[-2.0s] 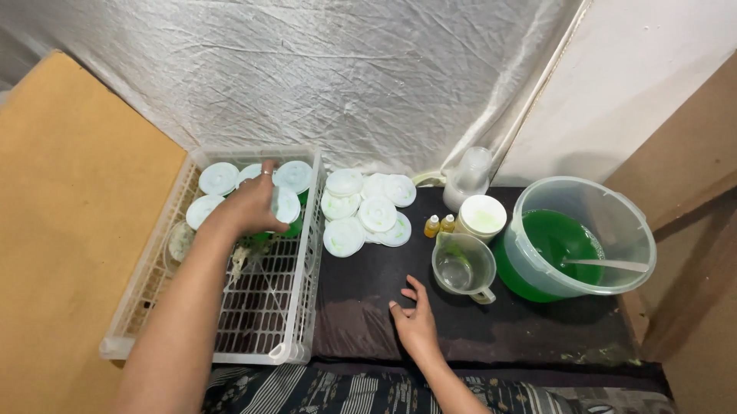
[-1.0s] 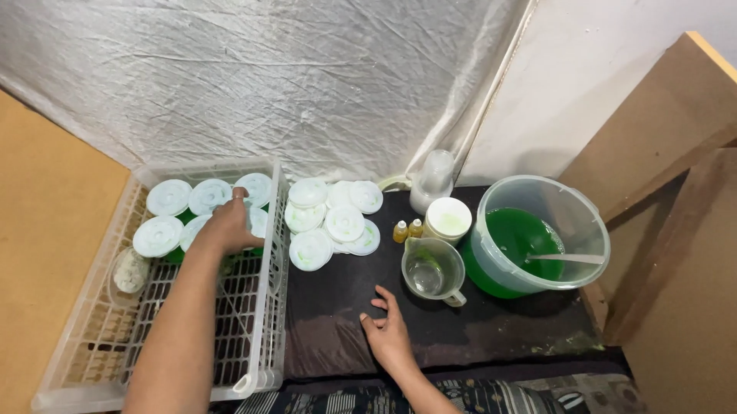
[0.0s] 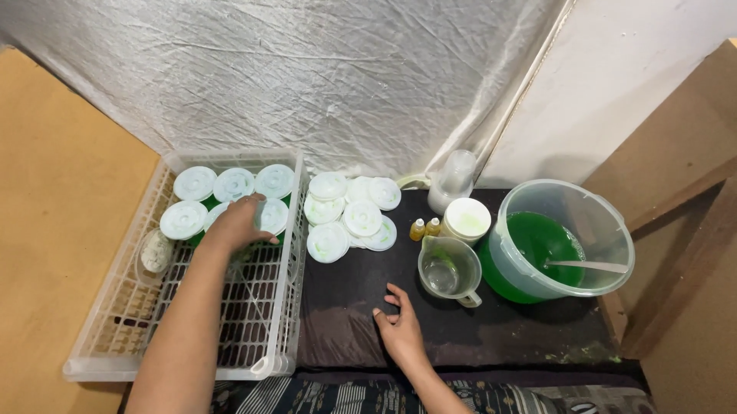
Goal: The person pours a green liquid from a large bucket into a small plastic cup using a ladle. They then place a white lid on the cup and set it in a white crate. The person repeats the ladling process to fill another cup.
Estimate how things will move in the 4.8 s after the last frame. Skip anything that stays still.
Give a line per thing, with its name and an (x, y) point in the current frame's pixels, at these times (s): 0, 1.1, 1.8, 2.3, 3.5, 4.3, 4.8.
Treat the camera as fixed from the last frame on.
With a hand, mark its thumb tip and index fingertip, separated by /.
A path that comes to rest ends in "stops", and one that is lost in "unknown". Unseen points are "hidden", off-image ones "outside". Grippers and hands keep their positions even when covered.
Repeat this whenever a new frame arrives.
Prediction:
clear plastic measuring jug: (448, 268) (448, 268) (416, 272) (410, 276) stops
left hand: (277, 246)/(263, 199) (351, 266)/(336, 223) (426, 312)/(409, 301) (411, 310)/(414, 313) (407, 310)/(415, 323) stops
right hand: (378, 309)/(387, 286) (478, 285)/(510, 271) (425, 298)/(441, 283) (420, 305)/(431, 294) stops

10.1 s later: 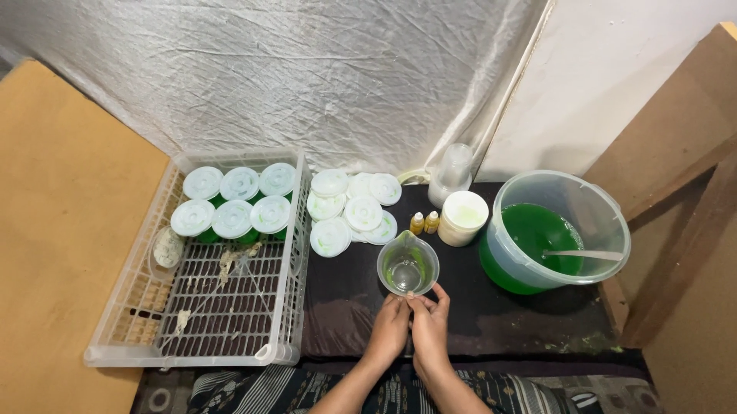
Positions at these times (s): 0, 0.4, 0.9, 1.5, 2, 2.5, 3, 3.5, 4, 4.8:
metal ladle: (573, 253) (573, 253) (573, 253) (573, 253) (573, 253) (573, 253) (573, 253) (563, 252) (555, 251) (566, 239)
right hand: (412, 293)/(429, 282) (412, 293)/(429, 283) (412, 293)/(429, 282) (413, 292)/(429, 281) (413, 292)/(430, 282) (413, 292)/(430, 283) (415, 293)/(440, 282) (544, 220)/(538, 214) (538, 251)/(569, 250) (590, 237)/(583, 240)

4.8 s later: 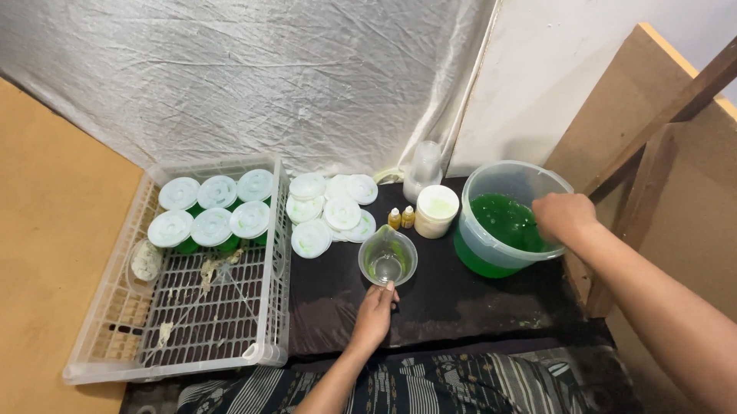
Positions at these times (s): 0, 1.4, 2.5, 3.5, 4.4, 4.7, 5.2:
clear plastic measuring jug: (388, 260) (389, 259) (395, 255) (417, 259) stops
metal ladle: (533, 224) (532, 228) (533, 217) (542, 209) (551, 207) (552, 207) (550, 202)
left hand: (389, 282)/(397, 303) (387, 283)/(395, 304) (388, 275)/(395, 300) (409, 280)/(408, 304) (412, 280)/(415, 305) stops
right hand: (554, 220)/(548, 224) (546, 227)/(553, 237) (557, 214)/(559, 220) (588, 198)/(584, 216) (598, 197)/(595, 213) (597, 197)/(598, 212) (608, 185)/(607, 200)

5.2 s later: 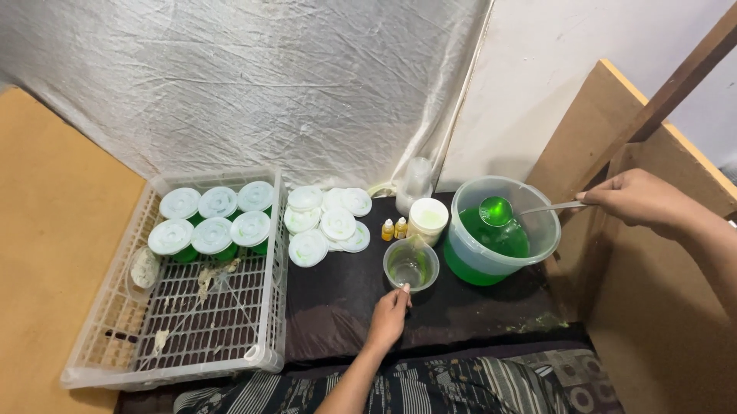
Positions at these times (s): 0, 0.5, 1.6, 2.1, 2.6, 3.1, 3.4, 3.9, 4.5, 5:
metal ladle: (530, 210) (467, 239) (441, 278) stops
right hand: (578, 194)/(579, 209) (511, 218)/(505, 239) (470, 272)/(465, 288) (467, 274)/(462, 289) (468, 276)/(462, 292) (467, 276)/(462, 293) (468, 277)/(461, 293) (467, 280)/(461, 294) stops

